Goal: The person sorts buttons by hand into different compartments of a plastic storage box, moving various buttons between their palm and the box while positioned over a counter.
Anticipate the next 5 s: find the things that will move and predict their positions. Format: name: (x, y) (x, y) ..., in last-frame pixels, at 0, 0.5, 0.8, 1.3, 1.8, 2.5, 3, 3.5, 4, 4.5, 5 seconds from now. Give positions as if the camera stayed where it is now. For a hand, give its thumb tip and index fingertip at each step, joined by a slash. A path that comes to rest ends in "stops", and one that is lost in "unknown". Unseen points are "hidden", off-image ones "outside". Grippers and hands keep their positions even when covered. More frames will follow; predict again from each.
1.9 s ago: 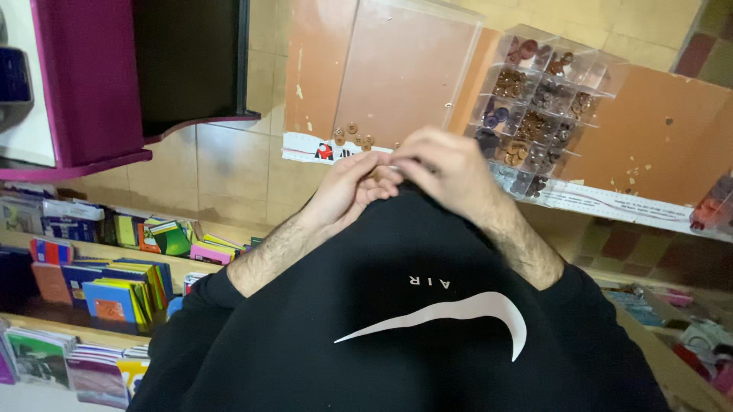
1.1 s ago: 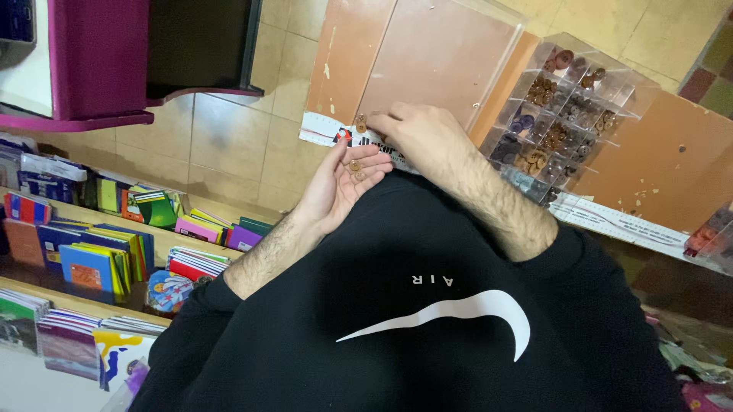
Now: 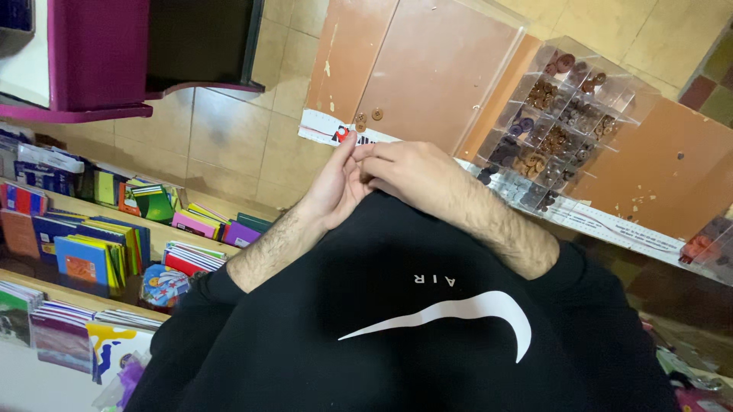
handful of tan buttons: (361, 168) (362, 167) (362, 167) (362, 169) (365, 168) (381, 168) (430, 173) (531, 196) (539, 189) (550, 187) (546, 183)
left hand: (353, 139)/(387, 149) (356, 137)/(384, 143) (358, 139)/(384, 142) (359, 143)/(384, 147) (361, 140)/(389, 146) (378, 140)/(407, 148) (429, 146)/(457, 150) (550, 167)/(574, 169) (554, 161)/(575, 166) (562, 160)/(587, 171) (556, 153)/(584, 160)
right hand: (371, 183)/(368, 175) (367, 125)/(364, 119) (381, 143)/(373, 133) (396, 122)/(391, 119) (410, 148)/(413, 143) (416, 140)/(420, 128) (465, 177)/(463, 171) (556, 204)/(565, 198) (591, 196)/(588, 190) (662, 115)/(672, 113) (657, 130)/(645, 132)

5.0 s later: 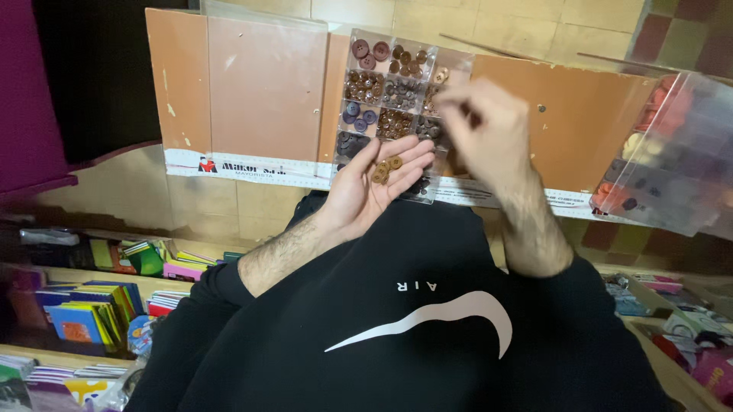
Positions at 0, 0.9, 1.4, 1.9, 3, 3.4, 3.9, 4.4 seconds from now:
handful of tan buttons: (385, 169) (385, 181) (385, 181) (385, 176) (380, 178) (381, 177) (381, 187) (378, 186)
left hand: (378, 139)/(417, 139) (383, 144)/(418, 142) (380, 139)/(420, 140) (368, 129)/(416, 133) (372, 133)/(418, 138) (368, 132)/(418, 137) (369, 133)/(421, 139) (355, 134)/(416, 140)
right hand: (444, 97)/(437, 102) (391, 177)/(394, 172) (440, 113)/(439, 116) (422, 123)/(423, 120) (436, 109)/(438, 113) (450, 72)/(450, 55) (383, 178)/(385, 174) (460, 75)/(460, 64)

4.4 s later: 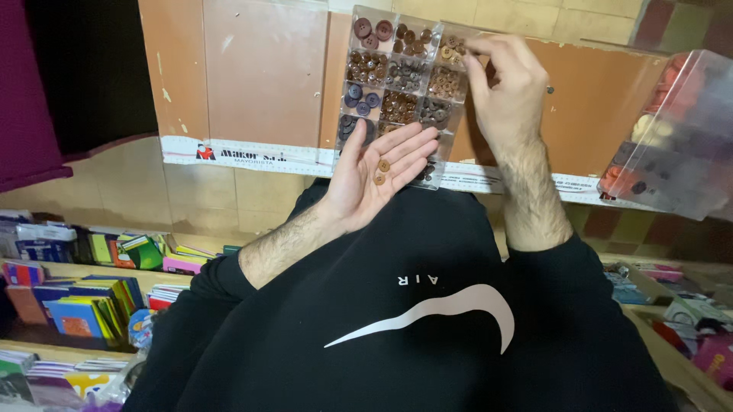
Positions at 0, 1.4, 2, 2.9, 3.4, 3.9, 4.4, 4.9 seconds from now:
left hand: (357, 118)/(420, 124) (347, 120)/(416, 123) (366, 132)/(413, 138) (324, 91)/(313, 92) unknown
right hand: (465, 56)/(465, 44) (374, 181)/(377, 172) (467, 38)/(460, 37) (479, 102)/(482, 93) (475, 101)/(475, 98) (482, 102)/(478, 100) stops

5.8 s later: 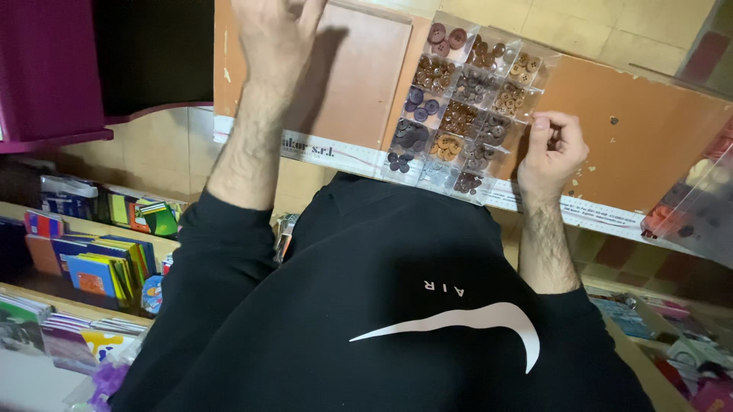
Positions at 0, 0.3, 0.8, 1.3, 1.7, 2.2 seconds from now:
clear plastic lid: (341, 81) (341, 81) (341, 81) (341, 81) (341, 81) (286, 102)
left hand: outside (380, 105)/(376, 84) (392, 81)/(388, 67) unknown
right hand: (543, 117)/(537, 118) (543, 116)/(535, 118) (543, 116)/(536, 117) (544, 117)/(535, 118) (543, 114)/(536, 116) (575, 112)/(559, 114)

